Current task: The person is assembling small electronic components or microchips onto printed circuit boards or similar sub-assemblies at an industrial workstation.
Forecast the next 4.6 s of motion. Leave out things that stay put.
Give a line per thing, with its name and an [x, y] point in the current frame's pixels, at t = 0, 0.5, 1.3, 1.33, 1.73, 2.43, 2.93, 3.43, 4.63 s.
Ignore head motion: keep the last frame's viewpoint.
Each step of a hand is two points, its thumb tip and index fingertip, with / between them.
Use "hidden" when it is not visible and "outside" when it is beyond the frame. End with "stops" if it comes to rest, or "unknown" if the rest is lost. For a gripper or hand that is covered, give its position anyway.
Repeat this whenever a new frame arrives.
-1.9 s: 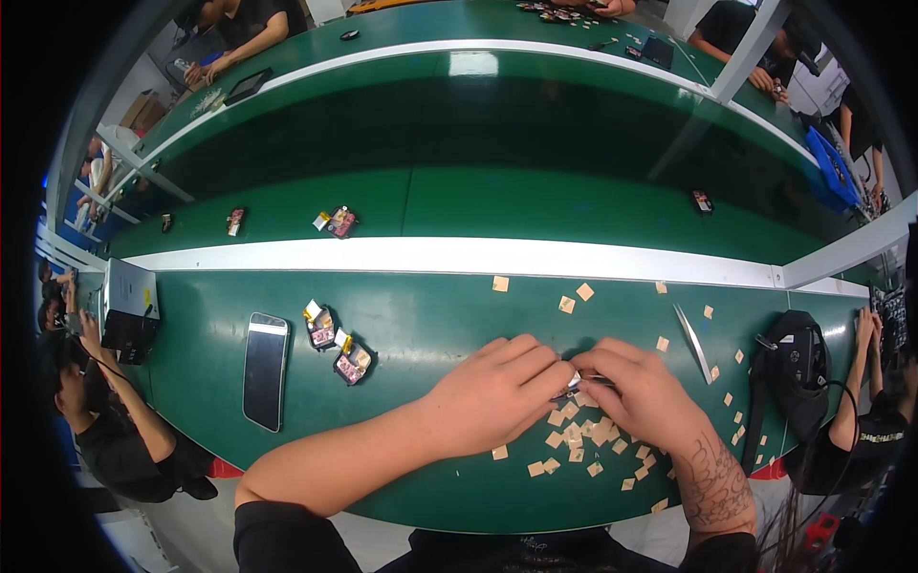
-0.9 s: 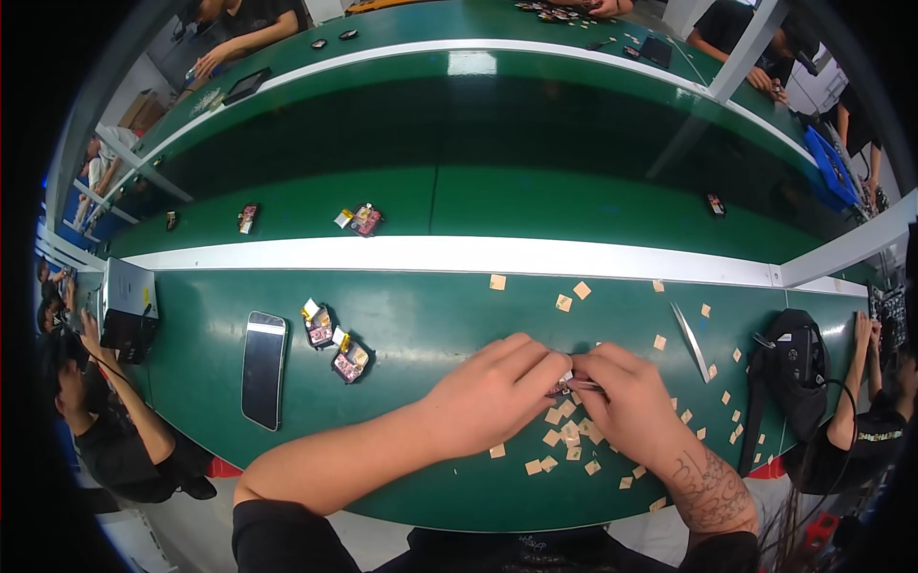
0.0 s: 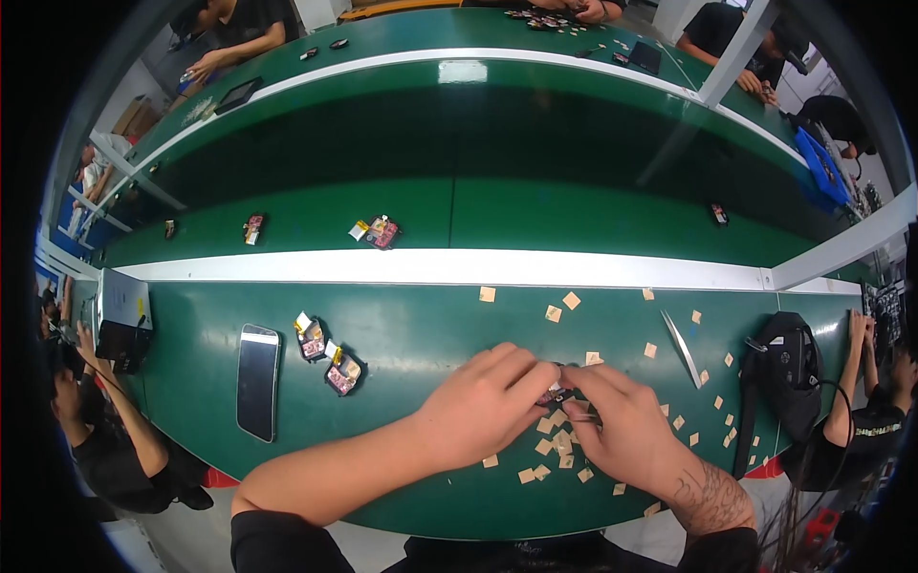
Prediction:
small black electronic module: [555, 391] [557, 383] [601, 208] [584, 195] [561, 183] stops
small black electronic module: [380, 231] [380, 231] [380, 231] [380, 231] [418, 263] [496, 327] [535, 361] [575, 371] [551, 389]
dark metal tweezers: [587, 408] [593, 379] [624, 321] [616, 318] [610, 325] [611, 347] [581, 372] [584, 381] [593, 379]
left hand: [538, 412]/[552, 378] [531, 407]/[550, 389] [559, 227]/[554, 206] [542, 210]/[539, 190] [464, 203]/[458, 173] [494, 344]/[529, 299] [520, 384]/[557, 312] [542, 396]/[581, 342] [546, 411]/[570, 364]
right hand: [571, 411]/[563, 371] [576, 380]/[570, 353] [611, 329]/[621, 294] [609, 327]/[611, 298] [608, 326]/[601, 328] [597, 341]/[590, 339] [582, 377]/[570, 362] [589, 389]/[590, 378] [574, 384]/[575, 366]

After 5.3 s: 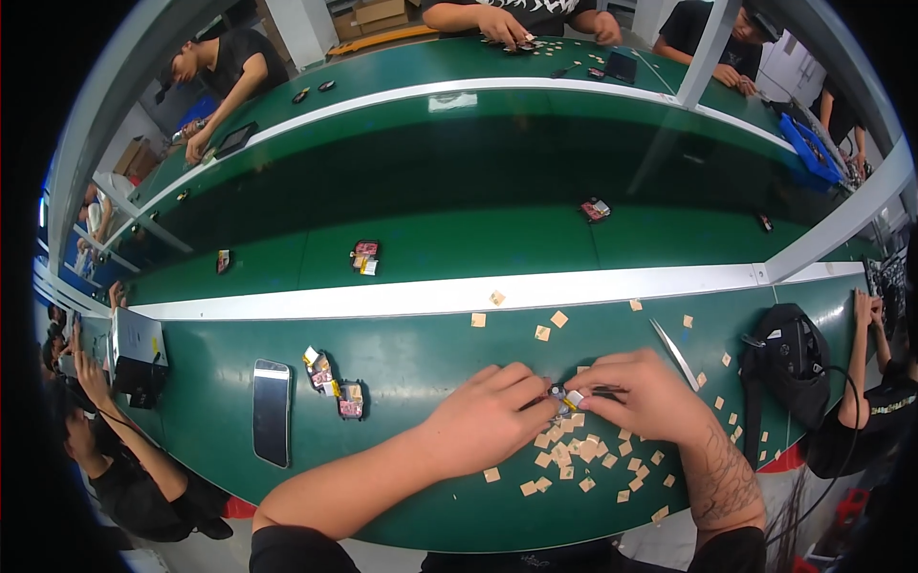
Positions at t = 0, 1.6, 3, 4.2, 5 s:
small black electronic module: [561, 400] [546, 410] [539, 230] [570, 214] [570, 214]
small black electronic module: [364, 256] [364, 256] hidden [537, 267] [518, 369]
dark metal tweezers: [605, 393] [587, 392] [605, 328] [585, 345] [589, 379]
left hand: [536, 429]/[555, 404] [539, 423]/[548, 399] [520, 236]/[517, 222] [507, 289]/[506, 262] [540, 401]/[545, 339]
right hand: [580, 405]/[569, 387] [565, 397]/[562, 390] [607, 336]/[590, 329] [591, 352]/[578, 347] [586, 384]/[584, 372]

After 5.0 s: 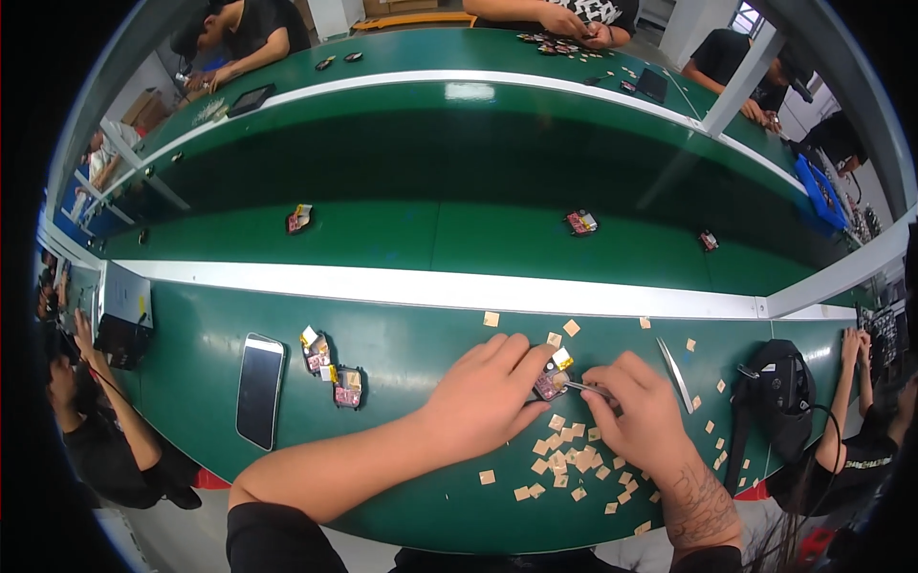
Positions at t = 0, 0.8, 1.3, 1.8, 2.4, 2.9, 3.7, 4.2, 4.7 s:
small black electronic module: [551, 378] [566, 375] [554, 372] [558, 389] [557, 392] [553, 395] [558, 404] stops
left hand: [540, 406]/[554, 345] [542, 397]/[564, 345] [536, 388]/[548, 345] [546, 404]/[567, 359] [537, 421]/[552, 402] [529, 417]/[549, 398] [536, 421]/[544, 398] [541, 417]/[545, 395] [540, 417]/[539, 401]
right hand: [588, 394]/[588, 382] [586, 389]/[587, 378] [583, 380]/[585, 372] [581, 375]/[584, 344] [576, 403]/[575, 378] [575, 407]/[564, 388] [566, 409]/[567, 388] [573, 407]/[565, 389] [568, 397]/[563, 385]

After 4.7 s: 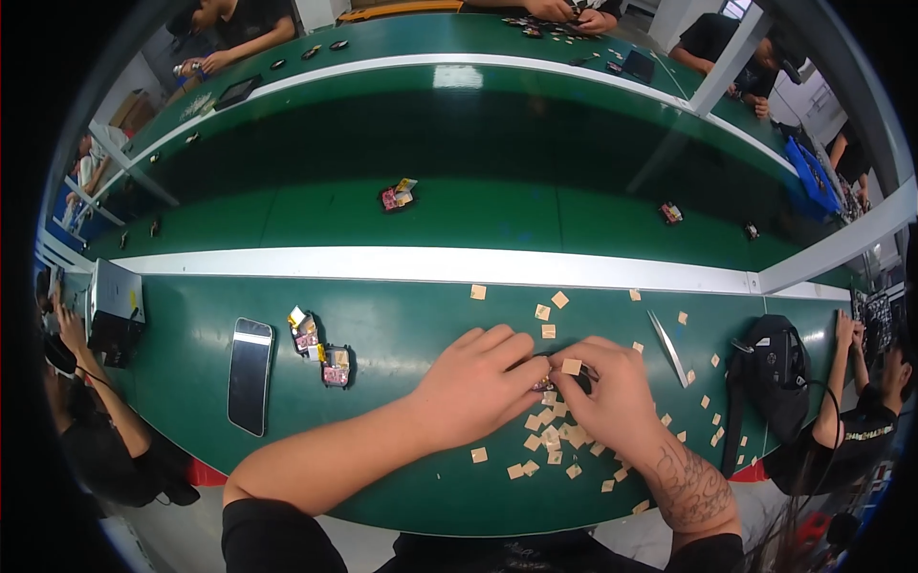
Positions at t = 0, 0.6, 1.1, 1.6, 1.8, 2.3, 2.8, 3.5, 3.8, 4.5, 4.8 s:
small black electronic module: [546, 381] [557, 364] [573, 364] [544, 370] [538, 373] [543, 370] [556, 359] [542, 287] [478, 197] [475, 185] [492, 200]
dark metal tweezers: [587, 377] [585, 370] [595, 370] [587, 390] [583, 393] [590, 385] [595, 377] [590, 351] [598, 342] hidden hidden
left hand: [534, 395]/[532, 377] [524, 398]/[537, 378] [543, 388]/[551, 349] [532, 376]/[537, 351] [530, 382]/[529, 357] [537, 376]/[533, 357] [535, 374]/[551, 343] [474, 284]/[489, 261] [439, 190]/[448, 179] [427, 179]/[425, 177] [442, 195]/[438, 191]
right hand: [562, 373]/[556, 361] [566, 374]/[562, 356] [555, 377]/[550, 359] [544, 387]/[536, 358] [538, 392]/[531, 363] [547, 384]/[538, 358] [553, 375]/[545, 349] [558, 353]/[560, 346] [591, 334]/[581, 337] [561, 340]/[550, 336] [561, 341]/[551, 337]

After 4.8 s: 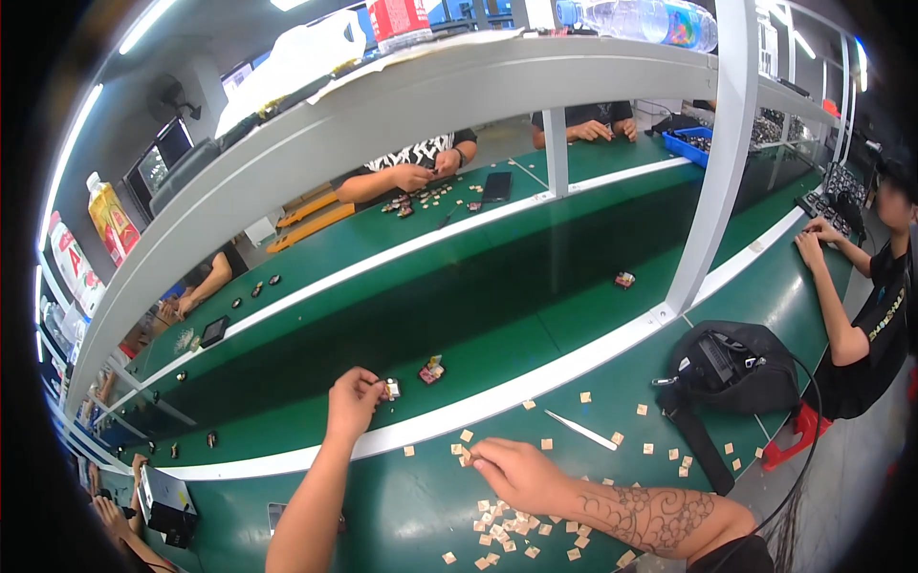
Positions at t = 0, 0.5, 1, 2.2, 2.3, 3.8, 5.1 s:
small black electronic module: [386, 390] [401, 393] [409, 400] [413, 366] stops
small black electronic module: [432, 370] [432, 370] [432, 370] [474, 355] [477, 354] [489, 457] [538, 483]
left hand: [380, 386]/[376, 384] [399, 390]/[393, 384] [412, 403]/[405, 399] [482, 366]/[476, 332] [482, 367]/[477, 334] [470, 489]/[460, 461] [480, 508]/[478, 459]
right hand: [479, 463]/[473, 462] [480, 464]/[473, 461] [474, 466]/[466, 462] [476, 470]/[468, 462] [477, 470]/[470, 462] [497, 478]/[481, 473] [508, 495]/[504, 488]

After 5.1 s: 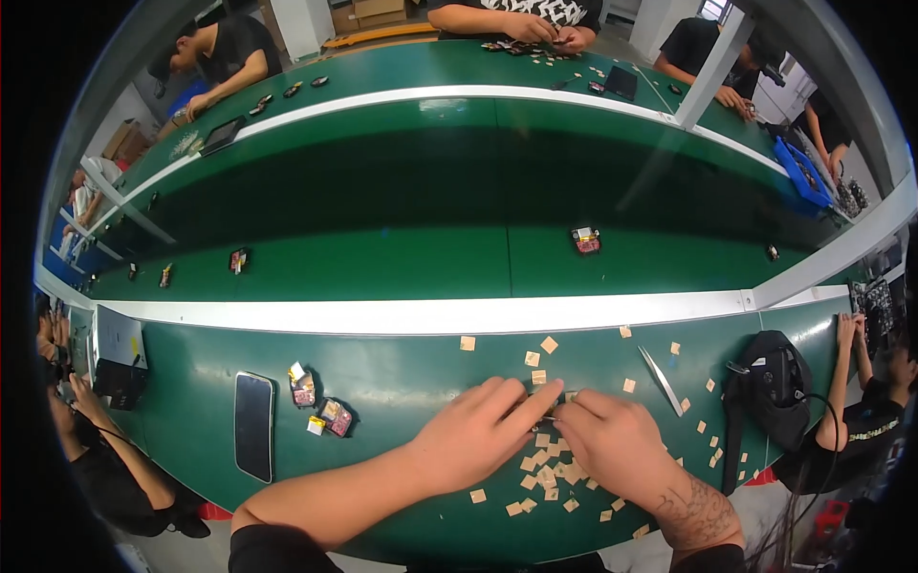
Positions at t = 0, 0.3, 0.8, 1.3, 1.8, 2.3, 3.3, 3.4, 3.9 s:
small black electronic module: [555, 410] [544, 418] [543, 423] [539, 424] [533, 414] [536, 414] [543, 421] stops
dark metal tweezers: [559, 420] [566, 421] [571, 419] [570, 419] [574, 408] [592, 407] [570, 423] stops
left hand: [523, 437]/[556, 382] [526, 441]/[555, 382] [524, 440]/[553, 383] [531, 442]/[550, 388] [521, 437]/[539, 368] [516, 438]/[534, 420] [514, 442]/[523, 425] [515, 442]/[523, 424] [520, 445]/[535, 417]
right hand: [561, 431]/[561, 421] [557, 425]/[560, 416] [545, 427]/[544, 405] [543, 416]/[553, 412] [558, 417]/[551, 401] [563, 418]/[554, 402] [553, 427]/[545, 410] stops

